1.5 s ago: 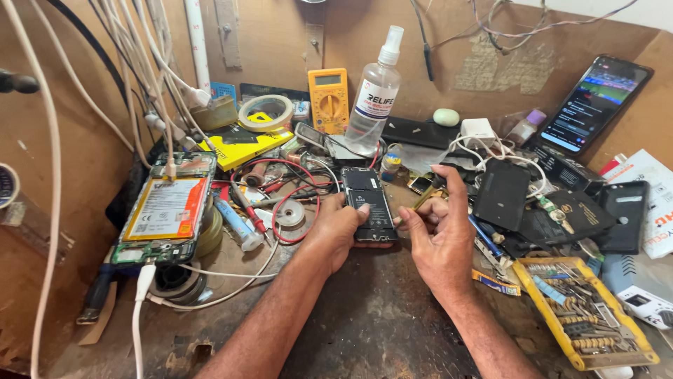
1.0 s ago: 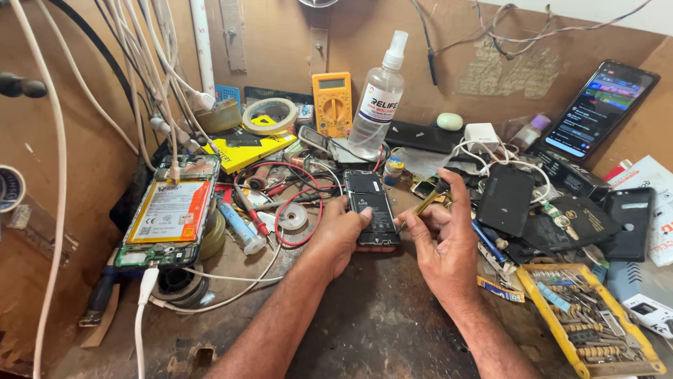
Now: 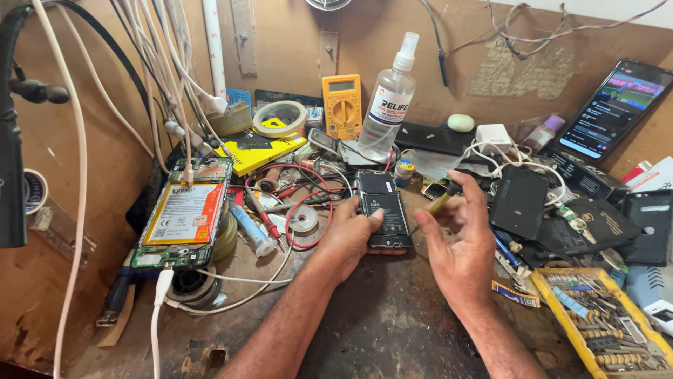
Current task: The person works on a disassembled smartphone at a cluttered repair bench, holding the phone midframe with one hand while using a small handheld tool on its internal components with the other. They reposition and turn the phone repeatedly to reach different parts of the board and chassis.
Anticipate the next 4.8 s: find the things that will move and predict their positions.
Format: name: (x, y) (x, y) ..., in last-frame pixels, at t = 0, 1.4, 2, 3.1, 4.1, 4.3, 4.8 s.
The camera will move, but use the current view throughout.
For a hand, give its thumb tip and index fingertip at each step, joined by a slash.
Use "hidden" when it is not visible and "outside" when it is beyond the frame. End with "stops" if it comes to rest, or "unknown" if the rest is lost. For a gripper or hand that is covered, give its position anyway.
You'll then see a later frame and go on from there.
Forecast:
small yellow precision screwdriver: (437, 205) (440, 206) (443, 209) (439, 212) (422, 213) stops
right hand: (420, 214)/(454, 172) (433, 211)/(462, 173) (436, 212)/(459, 176) (432, 218)/(464, 177) (410, 227)/(432, 185) (416, 221)/(435, 187) (419, 221)/(438, 181)

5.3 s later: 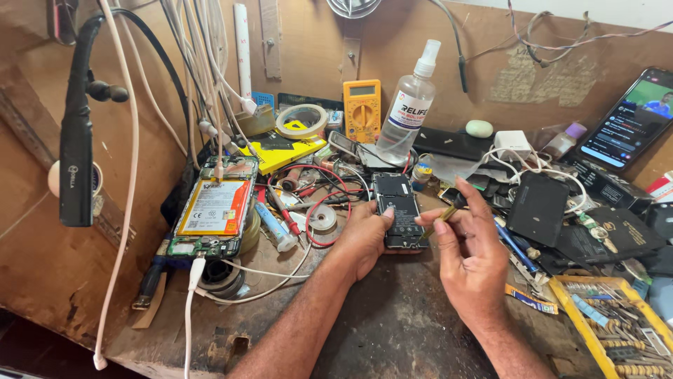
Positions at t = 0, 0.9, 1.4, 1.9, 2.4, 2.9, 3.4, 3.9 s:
small yellow precision screwdriver: (445, 216) (445, 217) (448, 218) (454, 216) (441, 218) (432, 223) (432, 221) (426, 224)
right hand: (436, 226)/(460, 184) (429, 225)/(455, 185) (443, 221)/(462, 184) (445, 220)/(478, 178) (429, 228)/(457, 186) (416, 231)/(445, 192) (422, 231)/(440, 191) (412, 235)/(438, 193)

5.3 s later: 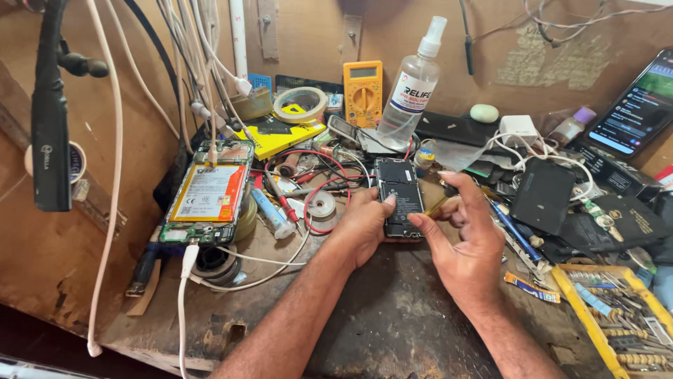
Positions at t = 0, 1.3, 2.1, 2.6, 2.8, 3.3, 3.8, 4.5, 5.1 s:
right hand: (415, 218)/(448, 171) (435, 210)/(461, 165) (438, 209)/(477, 162) (426, 213)/(467, 167) (422, 215)/(459, 173) (425, 216)/(464, 171) (428, 211)/(469, 168) (423, 211)/(458, 168) (405, 211)/(443, 164)

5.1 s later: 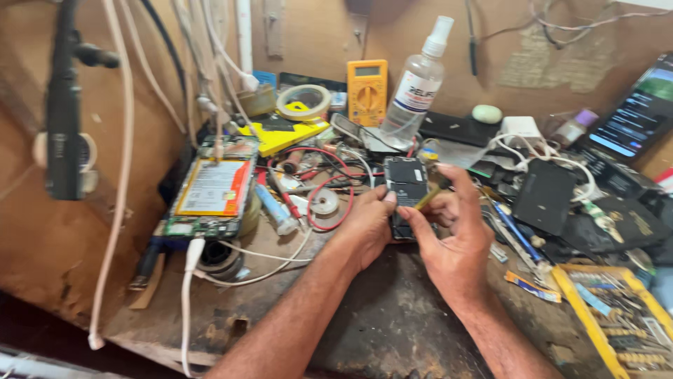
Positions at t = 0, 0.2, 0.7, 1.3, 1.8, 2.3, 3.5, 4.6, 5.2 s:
right hand: (406, 210)/(446, 163) (403, 212)/(436, 165) (399, 212)/(433, 165) (407, 208)/(441, 159) (412, 209)/(445, 161) (414, 207)/(452, 157) (415, 203)/(445, 162) stops

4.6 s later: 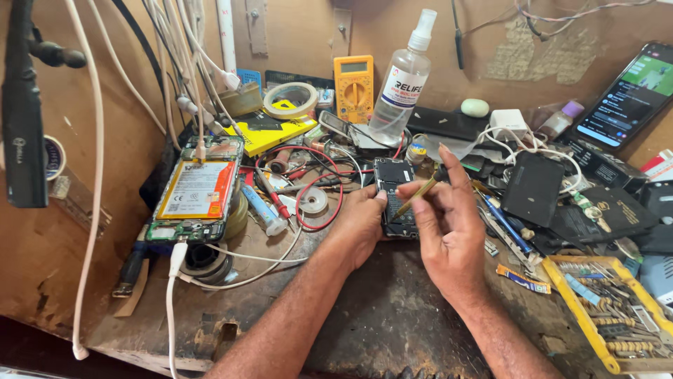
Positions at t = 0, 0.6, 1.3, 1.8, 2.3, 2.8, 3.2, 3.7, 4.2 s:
black disassembled smartphone: (396, 198) (399, 198) (398, 197) (394, 187) (395, 182) (394, 185) stops
small yellow precision screwdriver: (419, 194) (423, 195) (418, 191) (417, 178) (424, 174) (417, 180) (416, 179) (417, 181) (412, 184)
left hand: (386, 191)/(403, 189) (387, 191)/(403, 189) (387, 189)/(405, 187) (394, 189)/(399, 181) (394, 185)/(402, 174) (397, 187)/(405, 178) (400, 186)/(409, 180) (401, 193)/(409, 180) (398, 193)/(407, 185)
right hand: (415, 202)/(443, 155) (411, 199)/(441, 156) (398, 206)/(433, 154) (408, 185)/(435, 136) (414, 182)/(444, 143) (400, 190)/(428, 144) (401, 186)/(427, 145) (407, 194)/(431, 144) (400, 197)/(429, 145)

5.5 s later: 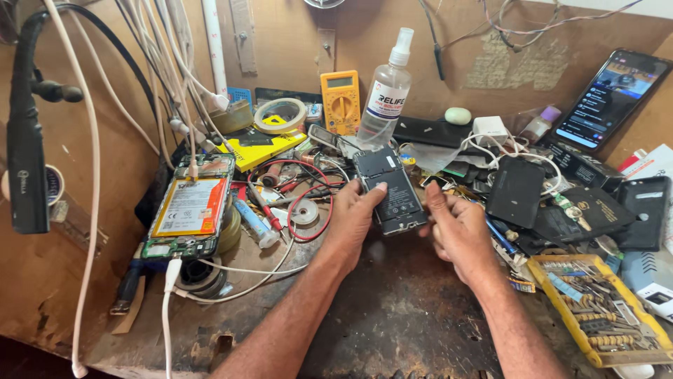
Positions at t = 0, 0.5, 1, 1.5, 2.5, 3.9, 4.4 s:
black disassembled smartphone: (389, 191) (393, 192) (391, 213) (389, 230) (381, 221) stops
small yellow precision screwdriver: (434, 211) (446, 234) (445, 238) (441, 247) (460, 194) (444, 199) (438, 202)
left hand: (383, 185)/(385, 179) (376, 172)/(374, 174) (415, 241)/(400, 184) (398, 266)/(394, 206) (404, 238)/(388, 186) (404, 239)/(387, 193) (405, 239)/(387, 193)
right hand: (435, 188)/(420, 212) (434, 192)/(433, 208) (427, 199)/(420, 208) (413, 205)/(413, 218) (458, 188)/(465, 183) (442, 192)/(466, 167) (435, 192)/(459, 168)

